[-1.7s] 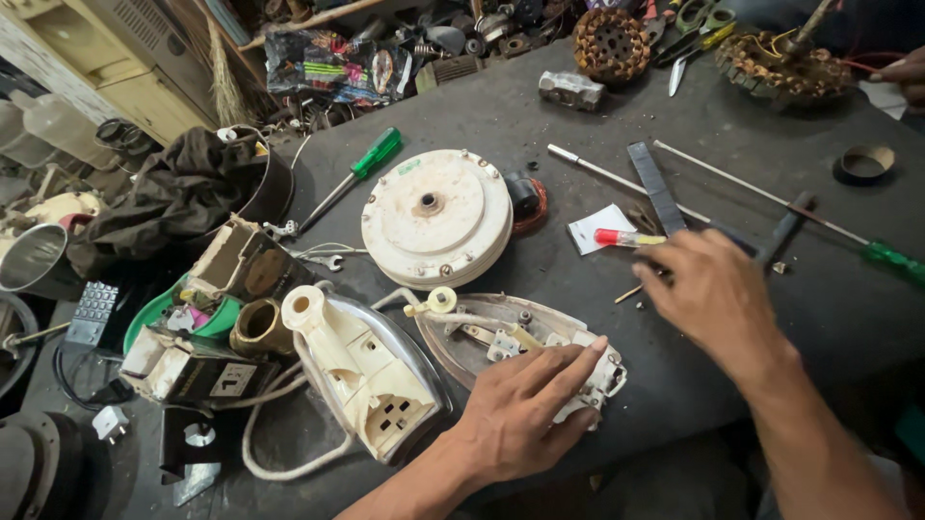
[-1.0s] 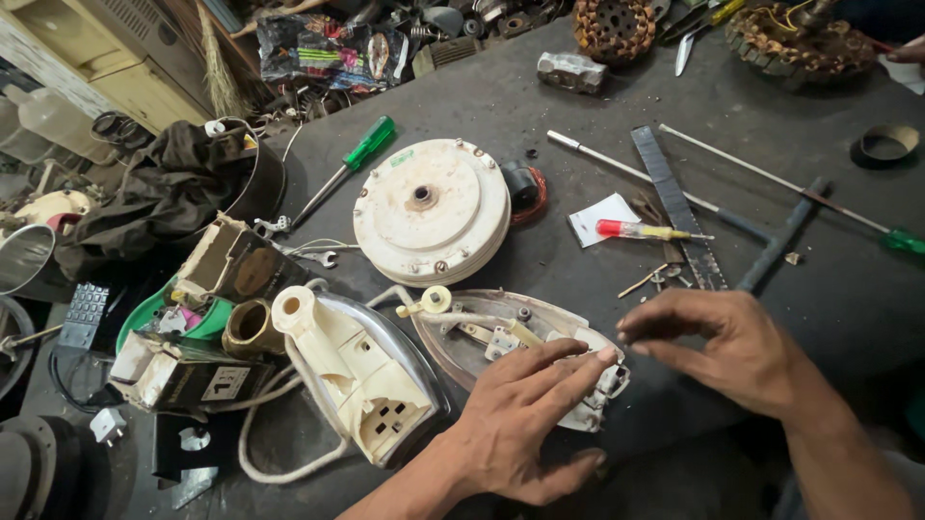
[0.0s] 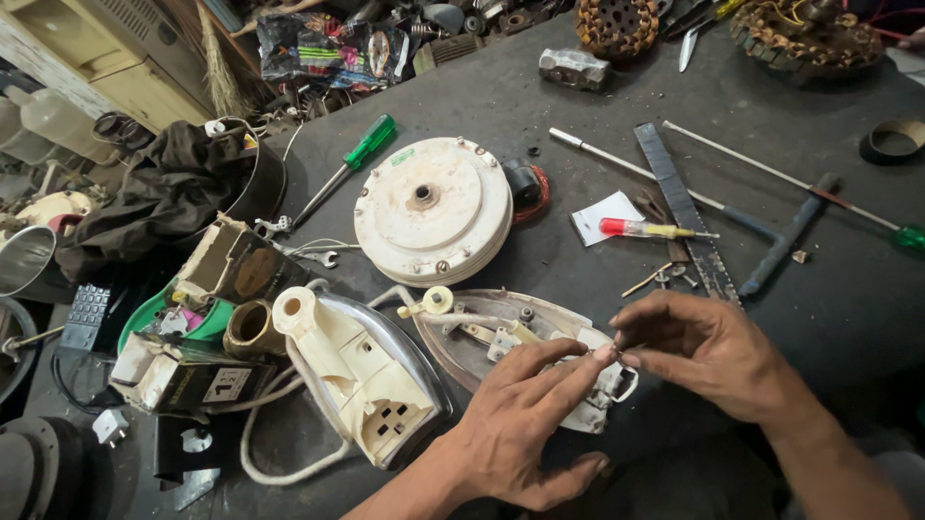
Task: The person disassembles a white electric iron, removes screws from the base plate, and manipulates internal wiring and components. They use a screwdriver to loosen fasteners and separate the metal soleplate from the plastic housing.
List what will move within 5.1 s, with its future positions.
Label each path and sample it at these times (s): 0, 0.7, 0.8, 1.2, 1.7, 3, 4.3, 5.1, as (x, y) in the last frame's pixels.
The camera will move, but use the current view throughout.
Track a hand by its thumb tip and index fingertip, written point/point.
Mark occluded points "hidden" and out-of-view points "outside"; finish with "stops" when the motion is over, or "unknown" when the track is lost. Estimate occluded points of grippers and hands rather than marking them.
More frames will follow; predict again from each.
left hand: (593, 463)/(597, 349) (595, 478)/(610, 373) (594, 480)/(611, 378) (586, 481)/(605, 375) (583, 427)/(595, 347) (583, 423)/(594, 337) (581, 404)/(592, 320) (582, 405)/(591, 317)
right hand: (636, 364)/(621, 325) (642, 376)/(632, 345) (644, 378)/(634, 345) (637, 380)/(626, 360) (649, 371)/(635, 357) (621, 375)/(624, 349) (614, 374)/(620, 352) (617, 369)/(615, 350)

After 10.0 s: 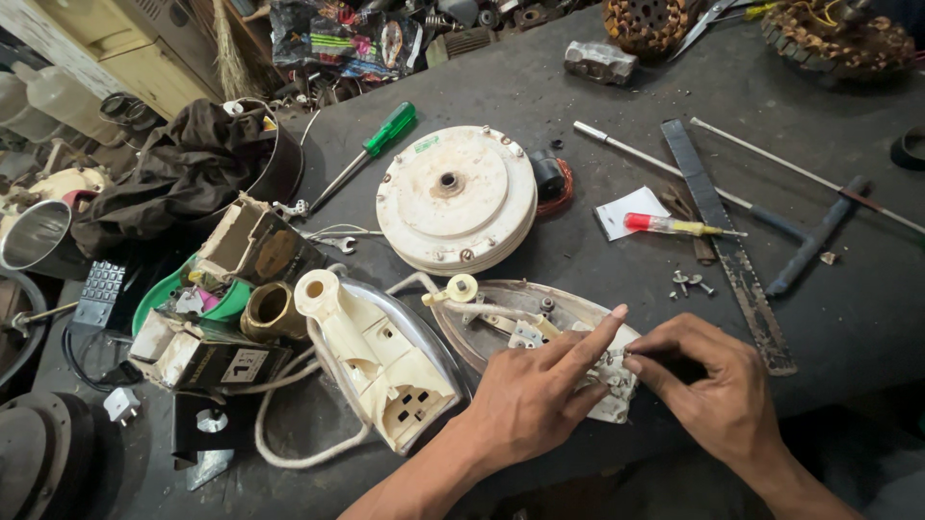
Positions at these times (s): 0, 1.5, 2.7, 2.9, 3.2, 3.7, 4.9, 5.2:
left hand: (608, 394)/(619, 307) (605, 398)/(618, 312) (605, 403)/(619, 309) (608, 400)/(621, 311) (605, 403)/(617, 312) (605, 402)/(619, 312) (605, 400)/(614, 315) (528, 364)/(517, 311)
right hand: (631, 362)/(636, 349) (636, 359)/(639, 347) (639, 361)/(648, 350) (639, 362)/(647, 353) (638, 365)/(648, 357) (640, 367)/(647, 351) (633, 350)/(635, 329) (650, 351)/(646, 334)

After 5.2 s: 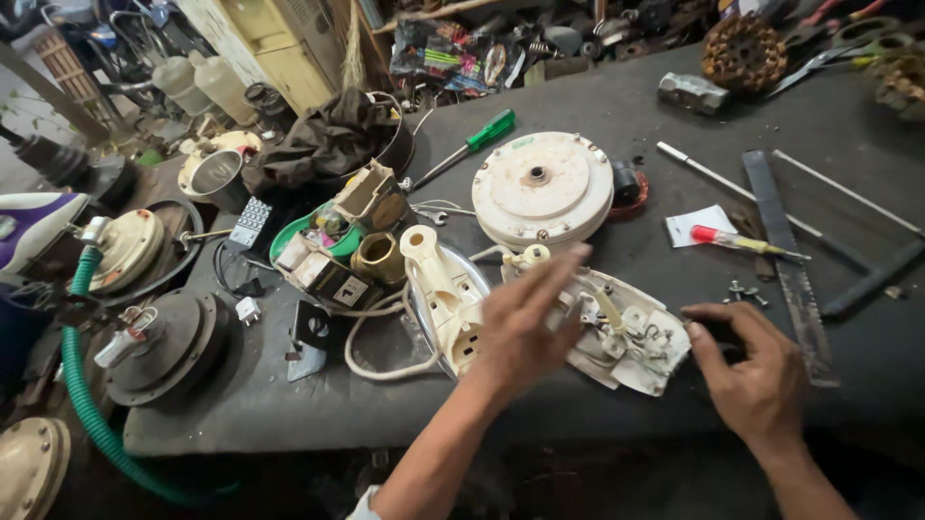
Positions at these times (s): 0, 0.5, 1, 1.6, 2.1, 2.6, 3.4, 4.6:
white iron housing with chrome shell: (451, 303) (471, 321) (480, 327) (653, 476) outside outside outside (723, 511)
left hand: (579, 310)/(578, 249) (461, 273)/(438, 222) (448, 301)/(443, 245) (624, 510)/(572, 396) outside/(607, 430) outside/(582, 430) (621, 499)/(668, 489) (681, 447)/(724, 459)
right hand: (695, 324)/(694, 309) (705, 336)/(702, 322) (703, 359)/(701, 343) (686, 505)/(668, 453) outside outside outside/(750, 515) (901, 377)/(901, 342)

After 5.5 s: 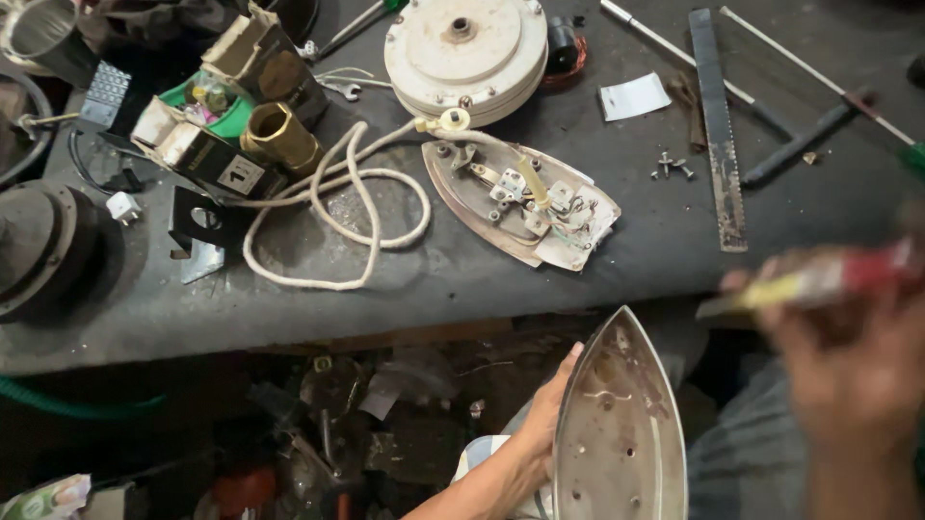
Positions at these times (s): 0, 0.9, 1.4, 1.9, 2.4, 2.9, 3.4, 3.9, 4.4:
white iron housing with chrome shell: (619, 426) (620, 434) (620, 434) (616, 437) (618, 444) (604, 458) (605, 465) stops
yellow tester screwdriver with red cap: (817, 282) (656, 420) (646, 411) (636, 418) (639, 417) (667, 471) (647, 466) (653, 464) (644, 464)
left hand: (578, 344)/(624, 368) (574, 345)/(625, 367) (571, 344)/(620, 372) (574, 351)/(615, 373) (575, 357)/(618, 378) (570, 390)/(603, 406) (553, 416)/(595, 409) stops
right hand: (760, 299)/(880, 234) (638, 432)/(680, 404) (637, 431)/(673, 405) (689, 452)/(684, 448) (707, 439)/(686, 428) (676, 505)/(671, 463) (656, 499)/(653, 455) (656, 489)/(666, 463) (667, 511)/(653, 455)

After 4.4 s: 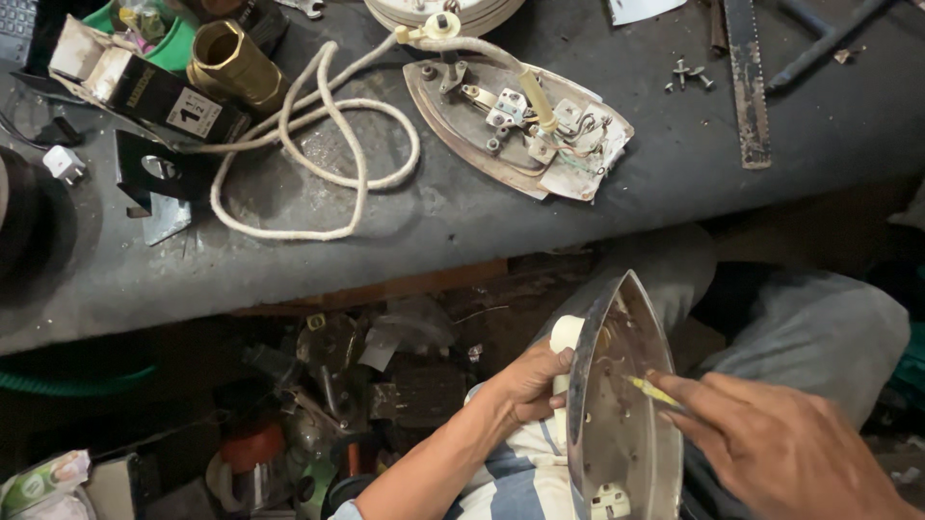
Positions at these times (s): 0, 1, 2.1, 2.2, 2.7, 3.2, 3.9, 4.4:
yellow tester screwdriver with red cap: (665, 397) (690, 391) (652, 375) hidden hidden hidden (652, 389) hidden
left hand: (568, 353)/(608, 347) (588, 360)/(613, 350) (573, 348)/(605, 349) (575, 348)/(606, 348) (575, 350)/(608, 345) stops
right hand: (686, 439)/(670, 386) (716, 425)/(698, 386) (688, 421)/(653, 372) (678, 427)/(653, 380) (677, 416)/(651, 371) (665, 424)/(652, 386) (676, 420)/(648, 374) (679, 418)/(648, 380)

